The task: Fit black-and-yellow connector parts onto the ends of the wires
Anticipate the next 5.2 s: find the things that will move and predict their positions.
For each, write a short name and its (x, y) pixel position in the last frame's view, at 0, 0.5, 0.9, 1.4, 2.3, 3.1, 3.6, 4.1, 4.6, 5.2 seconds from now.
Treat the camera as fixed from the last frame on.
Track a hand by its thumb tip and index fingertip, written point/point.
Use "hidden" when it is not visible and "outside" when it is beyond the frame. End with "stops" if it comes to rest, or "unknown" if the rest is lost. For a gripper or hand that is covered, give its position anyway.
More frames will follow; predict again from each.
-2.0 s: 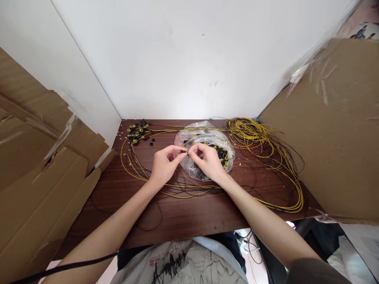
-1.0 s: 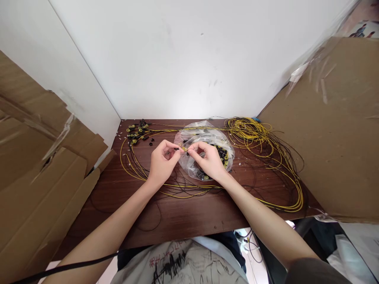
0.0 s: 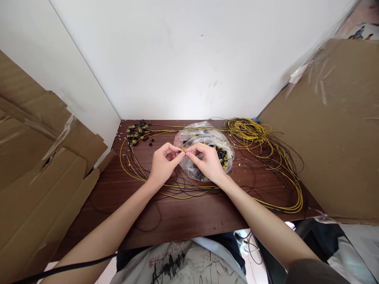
left hand: (186, 154)/(180, 154) (185, 154)/(179, 154) (184, 153)/(179, 154) (185, 152)/(185, 149) (185, 156)/(187, 150) (185, 156)/(189, 153) (184, 155)/(187, 151) (184, 154)/(185, 150) (185, 155)/(187, 151) (184, 152)/(185, 149)

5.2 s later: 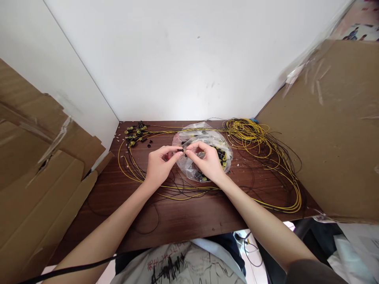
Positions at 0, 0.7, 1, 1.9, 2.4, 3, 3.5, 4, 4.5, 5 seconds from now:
right hand: (187, 152)/(187, 152) (187, 152)/(186, 154) (186, 153)/(186, 156) (185, 154)/(184, 156) (186, 151)/(185, 151) (192, 146)/(192, 148) (191, 148)/(189, 146) (187, 154)/(185, 153) stops

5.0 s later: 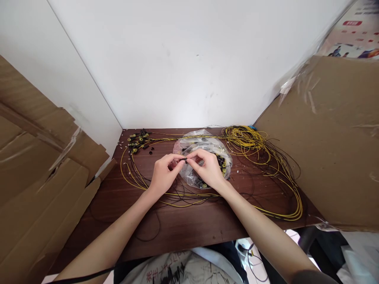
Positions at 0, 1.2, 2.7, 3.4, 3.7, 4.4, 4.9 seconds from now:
right hand: (189, 160)/(186, 160) (189, 160)/(186, 160) (195, 152)/(196, 152) (189, 160)/(189, 155) (190, 157)/(190, 154) (195, 151)/(195, 148) (189, 157)/(189, 155)

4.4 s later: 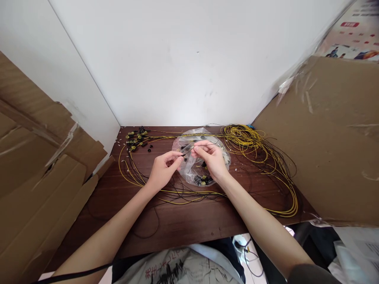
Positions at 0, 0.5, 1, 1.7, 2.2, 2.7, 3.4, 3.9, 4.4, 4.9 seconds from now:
right hand: (195, 149)/(195, 146) (188, 155)/(188, 153) stops

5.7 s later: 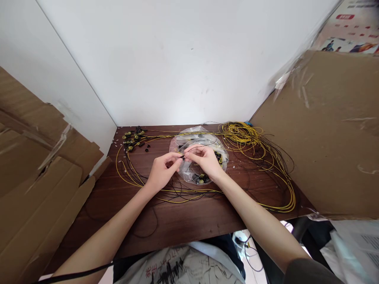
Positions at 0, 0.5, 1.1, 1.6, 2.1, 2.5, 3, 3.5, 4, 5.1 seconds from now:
right hand: (184, 155)/(185, 153) (184, 154)/(186, 153) (188, 148)/(189, 148) (185, 153)/(186, 152) (190, 148)/(191, 148) (190, 148)/(191, 147) (186, 152)/(187, 151) (183, 155)/(184, 153) (186, 153)/(188, 152) (183, 154)/(182, 156)

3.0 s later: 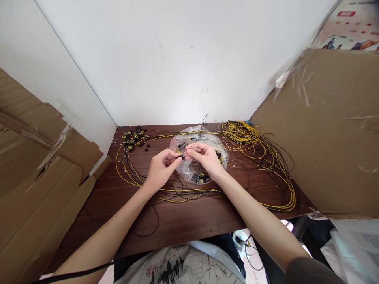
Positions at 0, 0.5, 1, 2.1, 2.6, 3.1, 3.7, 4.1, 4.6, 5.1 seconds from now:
thin black wire: (195, 143) (195, 145) (198, 146) (194, 148) (200, 142) (195, 145) (201, 141) (201, 140) (194, 143) (203, 138)
right hand: (186, 151)/(187, 150) (183, 155)/(184, 153) (185, 153)/(188, 151) (183, 154)/(182, 155) (191, 145)/(191, 146) (184, 152)/(184, 153) (192, 144)/(192, 145) (194, 143)/(193, 144) (185, 151)/(186, 152) (195, 142)/(196, 146)

